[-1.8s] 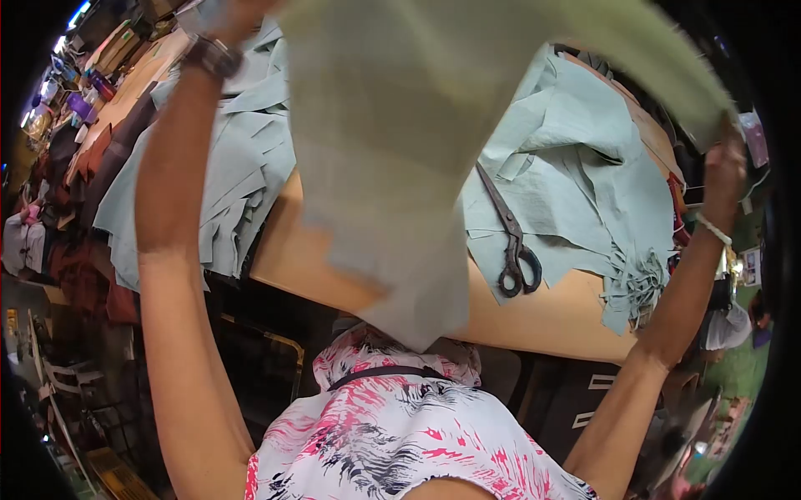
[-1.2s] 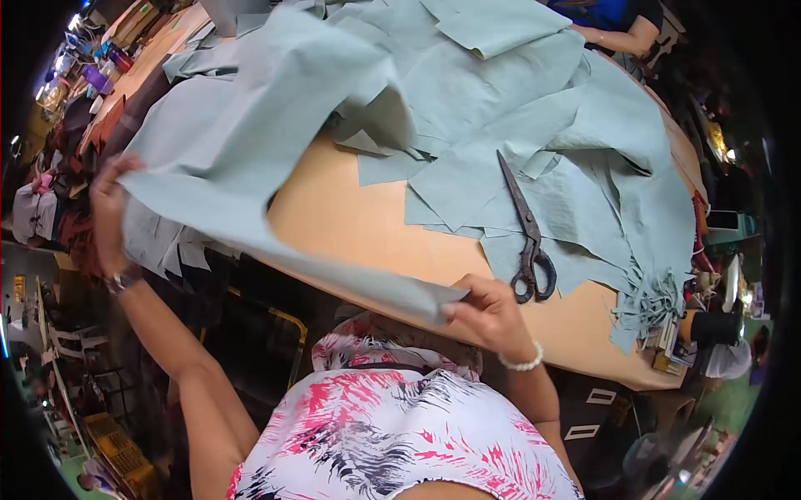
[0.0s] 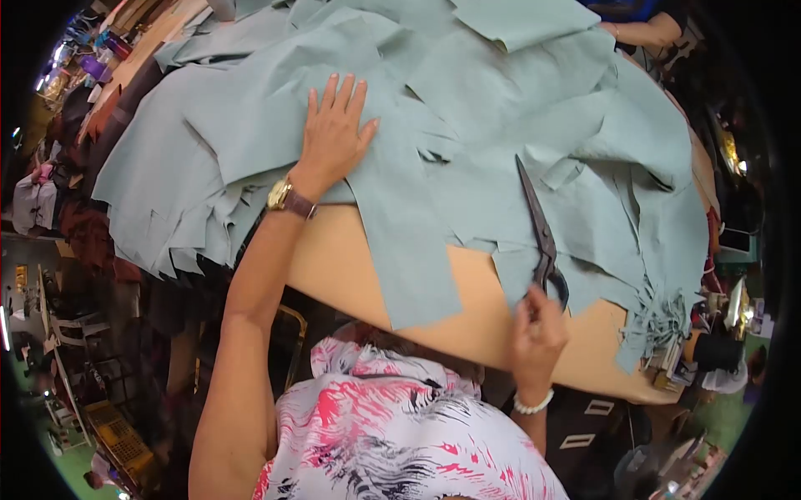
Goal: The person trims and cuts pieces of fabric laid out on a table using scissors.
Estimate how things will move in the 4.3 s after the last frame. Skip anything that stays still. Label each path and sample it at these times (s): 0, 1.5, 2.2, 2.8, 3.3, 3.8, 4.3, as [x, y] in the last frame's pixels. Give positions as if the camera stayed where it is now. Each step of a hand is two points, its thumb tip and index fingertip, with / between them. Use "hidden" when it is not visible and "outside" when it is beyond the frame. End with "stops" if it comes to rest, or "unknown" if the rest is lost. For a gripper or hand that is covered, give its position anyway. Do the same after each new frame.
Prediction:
large black scissors: [546, 244] [469, 361] [468, 359] [468, 362] [468, 358] [464, 349] [463, 350]
pale green fabric panel with curved cutout: [328, 131] [349, 141] [356, 145] [357, 147] [356, 150] stops
left hand: [375, 126]/[369, 89] [437, 323]/[450, 306] [437, 320]/[451, 309] [437, 322]/[451, 310] [436, 325]/[452, 314] [436, 332]/[453, 322] [425, 337]/[454, 309]
right hand: [523, 308]/[533, 287] [465, 420]/[482, 417] [455, 414]/[477, 409] [458, 417]/[480, 420] [459, 413]/[479, 415] [454, 399]/[474, 406] [455, 404]/[469, 408]

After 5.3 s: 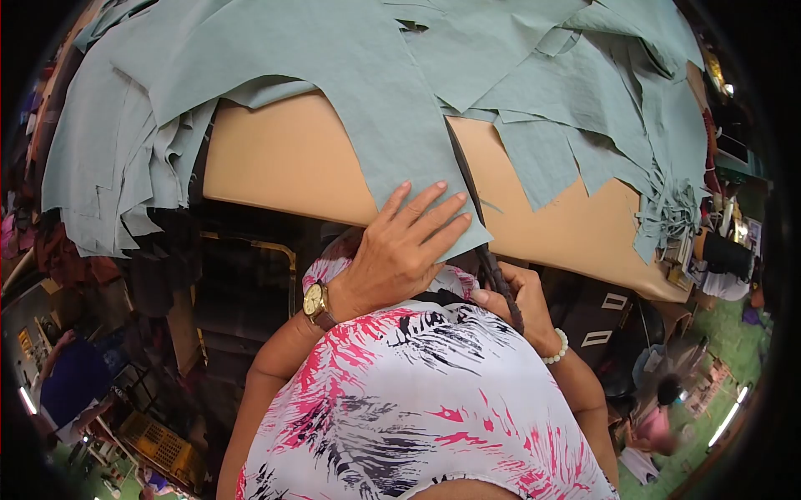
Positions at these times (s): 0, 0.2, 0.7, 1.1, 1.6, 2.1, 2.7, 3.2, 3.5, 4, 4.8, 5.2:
large black scissors: [478, 227] [479, 230] [480, 226] [475, 215] [471, 213] [472, 223] [473, 213] [468, 205] [467, 207] [466, 212] [465, 202] [463, 204]
pale green fabric panel with curved cutout: [307, 37] [310, 39] [306, 39] [298, 43] [299, 46] [300, 47] [313, 41] [310, 49] [312, 51] [310, 53] [305, 56] [305, 62]
left hand: [430, 255]/[467, 216] [429, 255]/[466, 217] [430, 257]/[465, 222] [430, 268]/[464, 234] [423, 273]/[464, 238] [435, 276]/[449, 211] [417, 182]/[432, 150] [419, 207]/[443, 180] [423, 210]/[446, 183] unknown
right hand: [472, 294]/[490, 300] [471, 295]/[492, 303] [473, 293]/[486, 297] [469, 280]/[478, 282] [466, 278]/[477, 283] [465, 283]/[482, 292] [482, 295]/[499, 298] [482, 281]/[485, 284] [478, 288]/[484, 290] [473, 289]/[484, 290] [476, 280]/[478, 283] [470, 278]/[473, 284]

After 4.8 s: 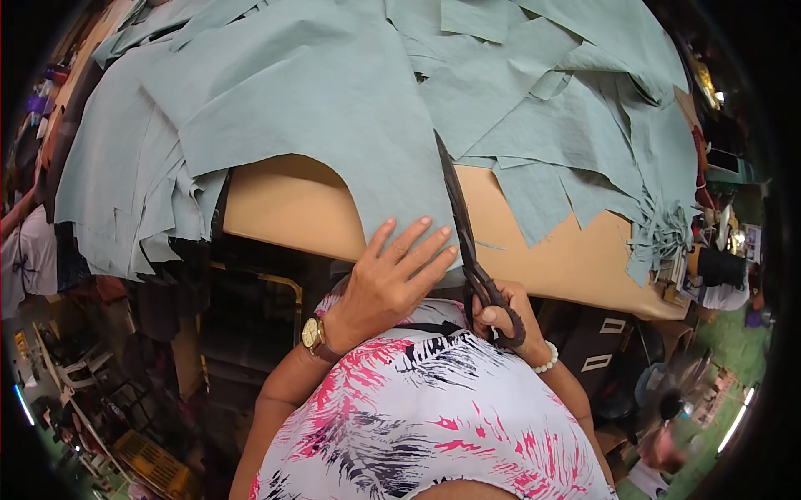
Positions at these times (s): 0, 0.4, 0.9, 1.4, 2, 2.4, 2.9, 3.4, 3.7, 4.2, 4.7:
pale green fabric panel with curved cutout: [325, 107] [326, 114] [327, 116] [329, 119] [329, 125] [331, 130] [331, 120] [350, 128] [348, 136] stops
right hand: [477, 312]/[479, 316] [472, 311]/[475, 316] [467, 311]/[472, 317] [459, 314]/[472, 321] [461, 297]/[464, 304] [455, 299]/[456, 304] [456, 298]/[465, 311] [479, 307]/[479, 316] [474, 295]/[476, 302] [468, 298]/[474, 308] [463, 302]/[473, 309]

